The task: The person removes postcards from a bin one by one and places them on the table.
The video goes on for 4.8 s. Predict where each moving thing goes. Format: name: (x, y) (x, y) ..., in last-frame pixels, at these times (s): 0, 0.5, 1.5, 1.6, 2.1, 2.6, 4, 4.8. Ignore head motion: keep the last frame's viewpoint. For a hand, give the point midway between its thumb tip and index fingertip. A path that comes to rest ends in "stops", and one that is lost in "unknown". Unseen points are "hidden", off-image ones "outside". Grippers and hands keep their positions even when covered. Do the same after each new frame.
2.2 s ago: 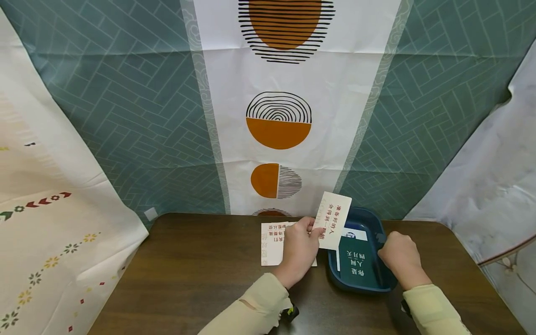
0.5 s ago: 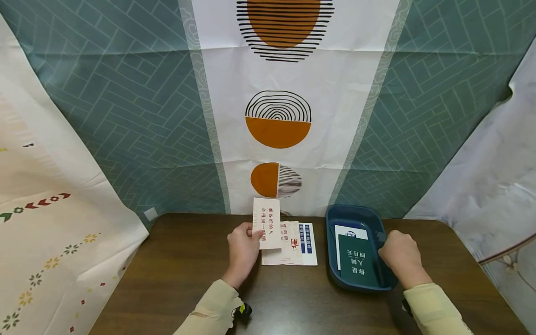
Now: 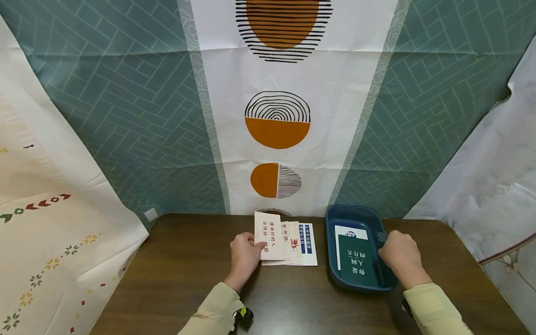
left hand: (259, 244) (260, 246) (261, 232) (267, 226) (309, 222) (349, 241) (353, 266) (352, 262)

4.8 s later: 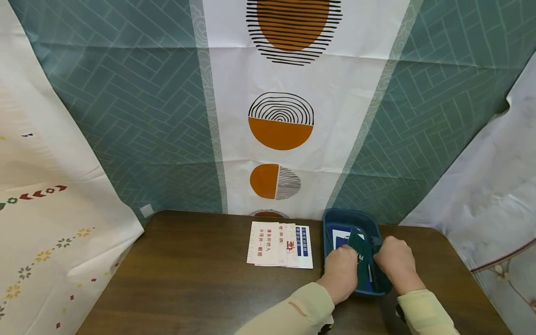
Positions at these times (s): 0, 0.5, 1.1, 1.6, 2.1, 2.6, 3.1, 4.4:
dark green postcard: (359, 257) (356, 256) (336, 233) (307, 214) (285, 207) (268, 210) (254, 230) (253, 242)
left hand: (348, 265) (347, 260) (325, 237) (296, 219) (275, 214) (256, 217) (241, 233) (240, 246)

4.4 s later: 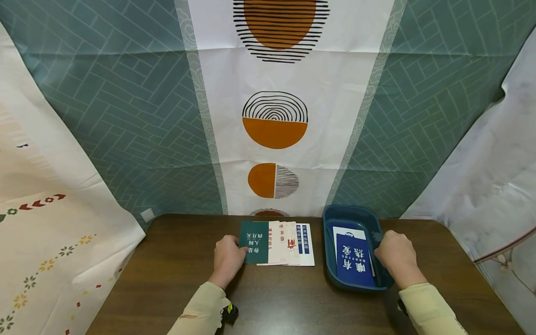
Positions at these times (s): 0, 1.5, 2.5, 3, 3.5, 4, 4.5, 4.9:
left hand: (241, 247) (328, 228) (356, 262) (353, 263) (349, 265) (348, 265) (349, 259) (345, 251)

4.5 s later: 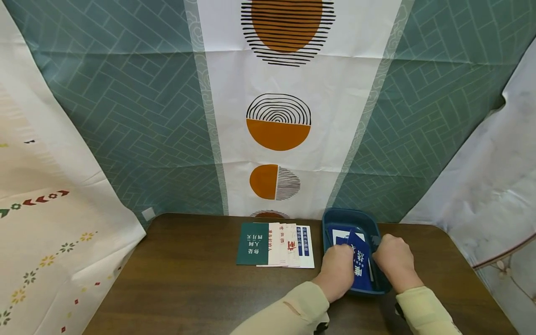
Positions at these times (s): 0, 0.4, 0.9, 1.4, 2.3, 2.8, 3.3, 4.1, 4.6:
blue postcard reading 唯有热爱: (359, 258) (356, 254) (341, 235) (304, 215) (256, 213) (244, 226) (240, 237) (242, 244) (243, 244)
left hand: (349, 262) (346, 253) (330, 236) (291, 218) (242, 217) (231, 228) (227, 239) (229, 245) (228, 247)

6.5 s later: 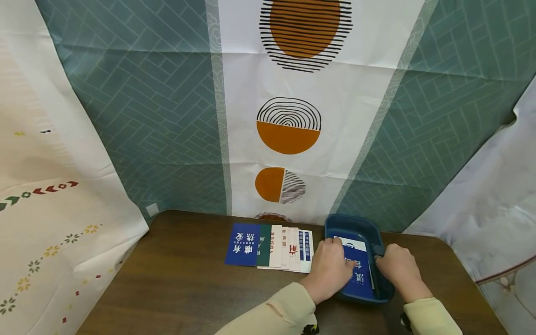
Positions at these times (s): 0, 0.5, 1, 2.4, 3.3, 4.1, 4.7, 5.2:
blue postcard reading 浪漫自由: (358, 273) (362, 271) (360, 267) (359, 262) (349, 251) (307, 218) (274, 211) (253, 212)
left hand: (346, 253) (350, 259) (349, 267) (343, 262) (339, 251) (296, 219) (263, 214) (242, 215)

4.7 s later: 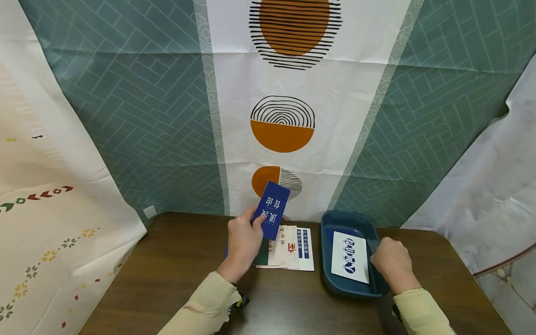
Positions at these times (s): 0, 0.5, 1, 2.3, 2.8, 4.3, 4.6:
blue postcard reading 浪漫自由: (271, 210) (250, 211) (232, 219) (232, 241) (232, 243) (232, 244) hidden
left hand: (260, 213) (238, 215) (221, 222) (219, 243) (218, 248) (219, 237) (243, 218)

